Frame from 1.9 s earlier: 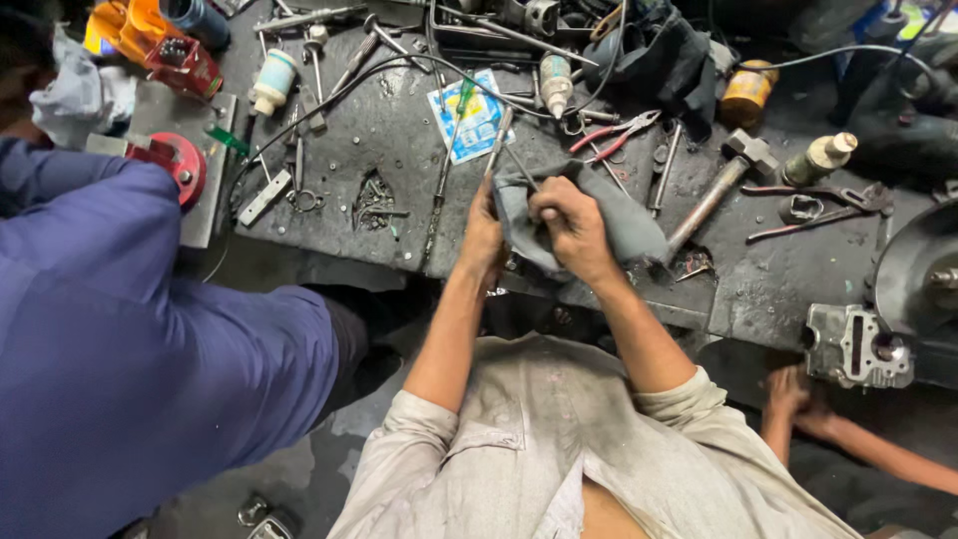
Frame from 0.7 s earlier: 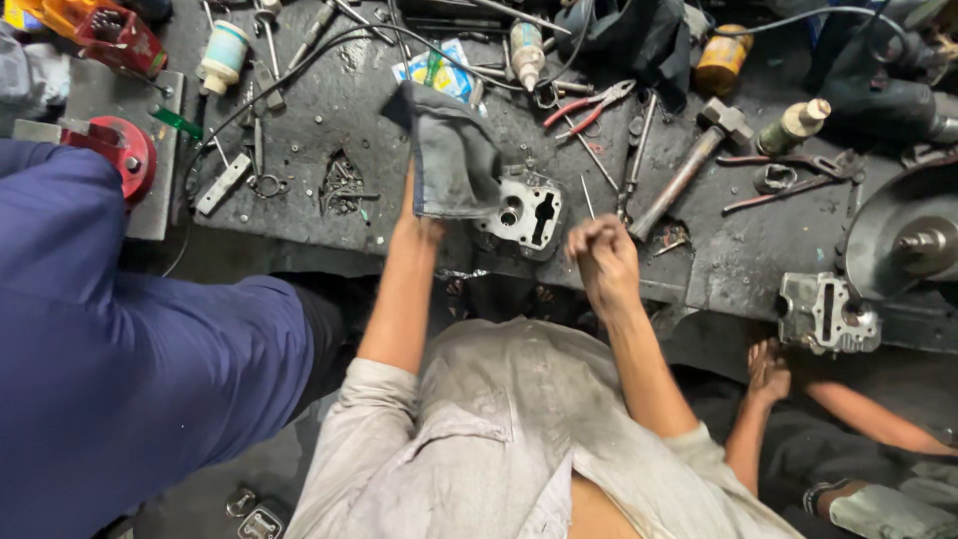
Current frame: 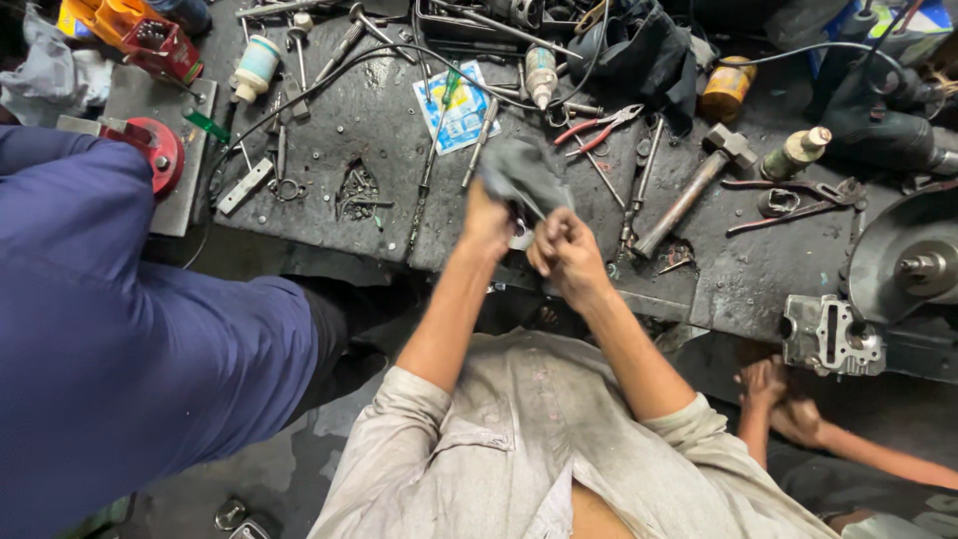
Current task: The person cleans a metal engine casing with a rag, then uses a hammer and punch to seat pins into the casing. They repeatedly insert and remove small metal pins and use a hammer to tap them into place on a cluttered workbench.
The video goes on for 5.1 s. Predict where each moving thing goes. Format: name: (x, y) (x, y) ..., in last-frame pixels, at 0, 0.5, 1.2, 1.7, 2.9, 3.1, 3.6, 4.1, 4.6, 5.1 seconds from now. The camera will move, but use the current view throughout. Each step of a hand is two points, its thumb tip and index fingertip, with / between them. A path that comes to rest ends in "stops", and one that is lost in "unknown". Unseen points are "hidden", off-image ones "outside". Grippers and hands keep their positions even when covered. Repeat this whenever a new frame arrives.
grey cloth rag: (524, 177) (544, 209) (493, 161) (515, 151) (571, 226) (564, 204) (409, 99) stops
finned metal engine casing: (522, 235) (522, 235) (522, 235) (522, 235) (522, 235) (522, 235) (522, 235) (520, 129) (498, 122) (507, 140)
thin metal valve pin: (596, 199) (596, 187) hidden hidden (612, 163) (616, 189) (605, 190) (545, 203) (523, 217) (527, 215)
left hand: (509, 165)/(513, 156) (549, 209)/(546, 184) (489, 171)/(481, 150) (497, 185)/(481, 154) (587, 196)/(591, 184) (580, 172)/(572, 165) (513, 232)/(480, 185) (519, 264)/(481, 205) (514, 260)/(485, 204) (515, 261)/(487, 219)
right hand: (553, 225)/(549, 235) (590, 218)/(567, 168) (565, 213)/(567, 190) (496, 211)/(488, 186) (611, 205)/(607, 185) (611, 196)/(605, 181) (597, 194)/(600, 184) (539, 207)/(549, 199) (529, 222)/(532, 213) (538, 228)/(530, 212)

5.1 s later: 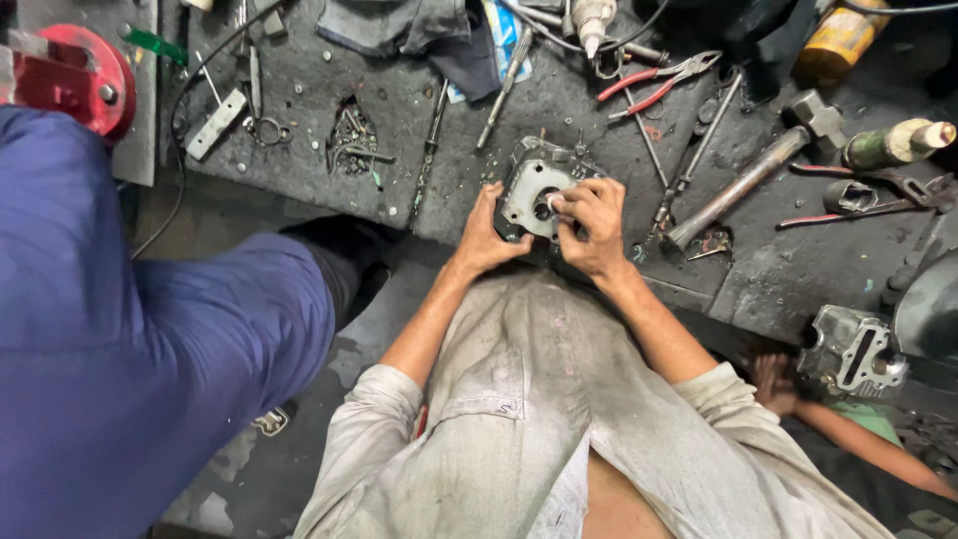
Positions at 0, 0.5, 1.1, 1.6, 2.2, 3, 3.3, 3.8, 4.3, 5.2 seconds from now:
finned metal engine casing: (545, 198) (580, 150) (653, 130) (672, 126) (672, 129) (683, 127) (680, 129) stops
left hand: (532, 235)/(504, 184) (592, 163)/(547, 135) (634, 98)/(612, 71) (659, 93)/(623, 70) (663, 166)/(684, 54) (639, 176)/(693, 67) (637, 158)/(697, 68) (638, 178)/(692, 67) (647, 186)/(683, 71) (633, 169)/(684, 72)
right hand: (563, 214)/(556, 199) (621, 154)/(624, 100) (687, 99)/(683, 49) (709, 90)/(704, 46) (705, 89)/(691, 64) (699, 87)/(690, 60) (703, 91)/(692, 62) (701, 92)/(688, 67) stops

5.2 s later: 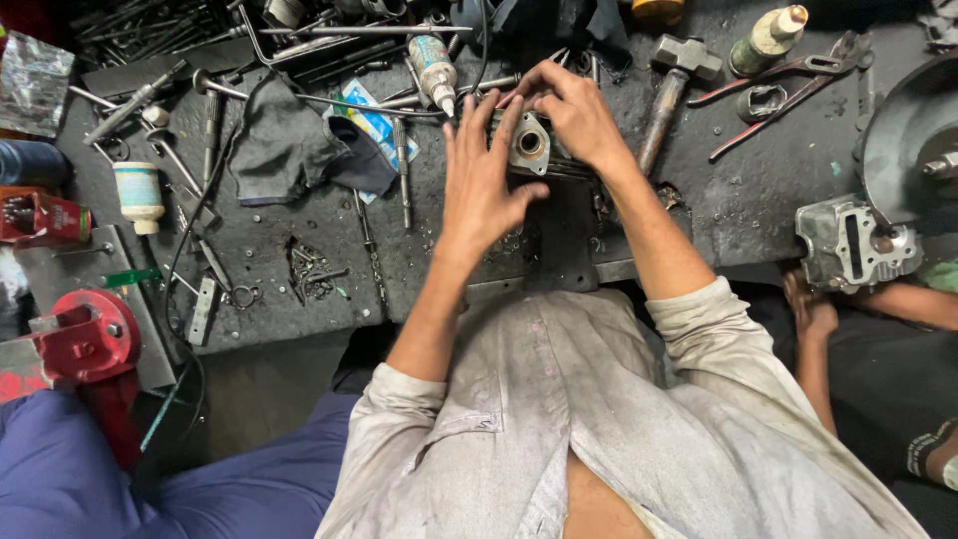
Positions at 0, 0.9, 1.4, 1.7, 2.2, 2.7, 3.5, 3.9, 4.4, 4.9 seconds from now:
left hand: (527, 192)/(512, 103) (540, 194)/(515, 102) (536, 192)/(516, 96) (525, 183)/(513, 100) (546, 194)/(516, 99) (544, 202)/(511, 96) (532, 185)/(512, 98) (531, 192)/(515, 97) (528, 190)/(513, 100) (514, 182)/(512, 100)
right hand: (543, 100)/(525, 90) (537, 98)/(523, 90) (533, 99)/(523, 88) (533, 97)/(522, 89) (530, 89)/(535, 76) (533, 78)/(525, 83) (536, 75)/(529, 76) (533, 85)/(530, 89) stops

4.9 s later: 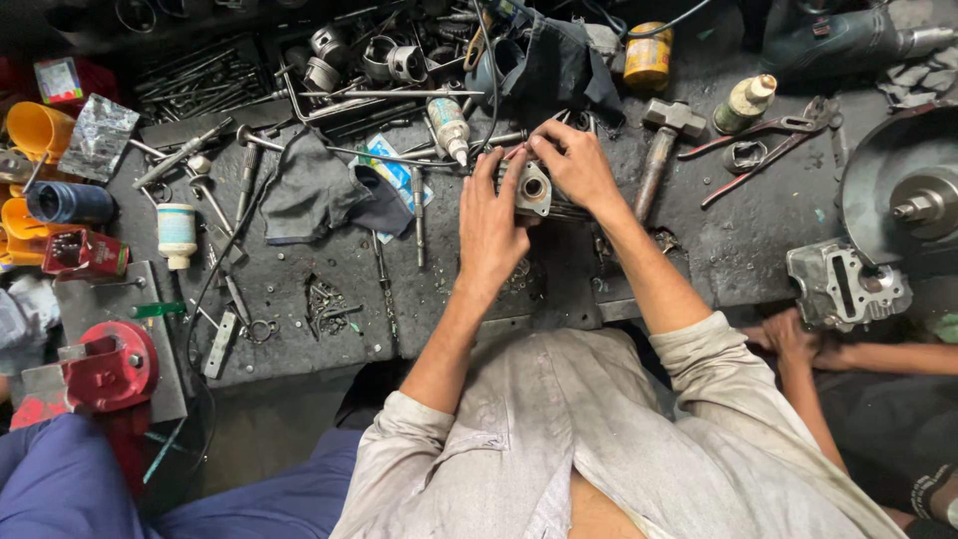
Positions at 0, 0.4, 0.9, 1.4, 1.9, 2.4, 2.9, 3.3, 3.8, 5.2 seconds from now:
finned metal engine casing: (540, 190) (540, 191) (540, 191) (541, 190) (548, 208) (774, 335) (829, 338) (788, 289) (756, 301) (743, 292)
left hand: (521, 222)/(520, 150) (537, 236)/(521, 149) (541, 237)/(519, 151) (535, 223)/(504, 150) (538, 314)/(427, 179) unknown
right hand: (535, 139)/(534, 138) (537, 137)/(535, 139) (535, 137)/(534, 137) (605, 184)/(577, 173) (703, 198)/(651, 111) outside outside outside outside outside

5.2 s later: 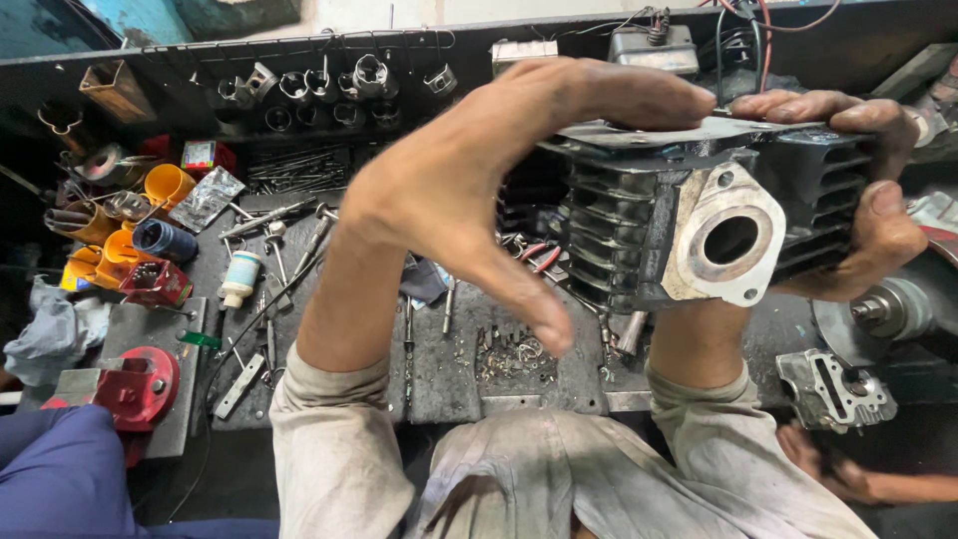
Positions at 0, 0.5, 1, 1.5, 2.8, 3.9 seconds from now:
finned metal engine casing: (711, 210) (644, 206) (545, 308) (554, 318) (539, 336) (540, 335)
left hand: (546, 350)/(651, 97) (476, 176)/(515, 83) (488, 284)/(509, 271) (511, 291)/(518, 285) (520, 352)/(517, 353) (521, 351)/(517, 355)
right hand: (896, 192)/(834, 125) (811, 213)/(778, 148) (593, 294)/(585, 273) (581, 325)/(583, 311) (536, 345)/(540, 333) (538, 343)/(538, 326)

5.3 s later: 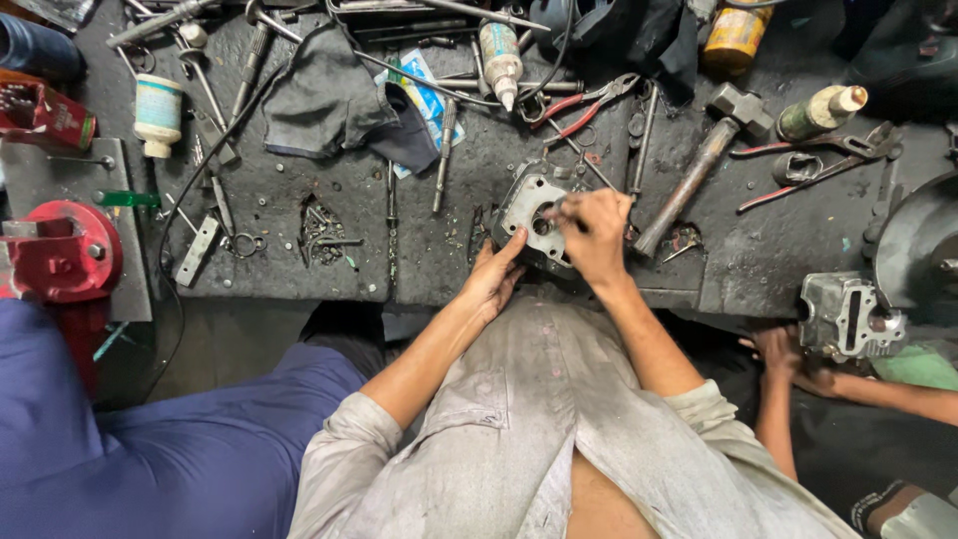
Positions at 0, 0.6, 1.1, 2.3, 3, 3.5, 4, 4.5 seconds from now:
thin metal valve pin: (551, 214) hidden hidden (688, 143) (691, 130) (684, 133) stops
left hand: (520, 233)/(513, 227) (519, 235)/(514, 227) (519, 233)/(515, 227) (528, 257)/(493, 211) (451, 155)/(438, 139) (512, 204)/(482, 210) (328, 114)/(321, 114) (150, 211)/(120, 224)
right hand: (549, 214)/(565, 210) (533, 235)/(543, 231) (537, 235)/(543, 223) (680, 154)/(709, 118) (703, 133)/(730, 112) (564, 198)/(592, 162) (584, 209)/(598, 184) (594, 207)/(594, 195)

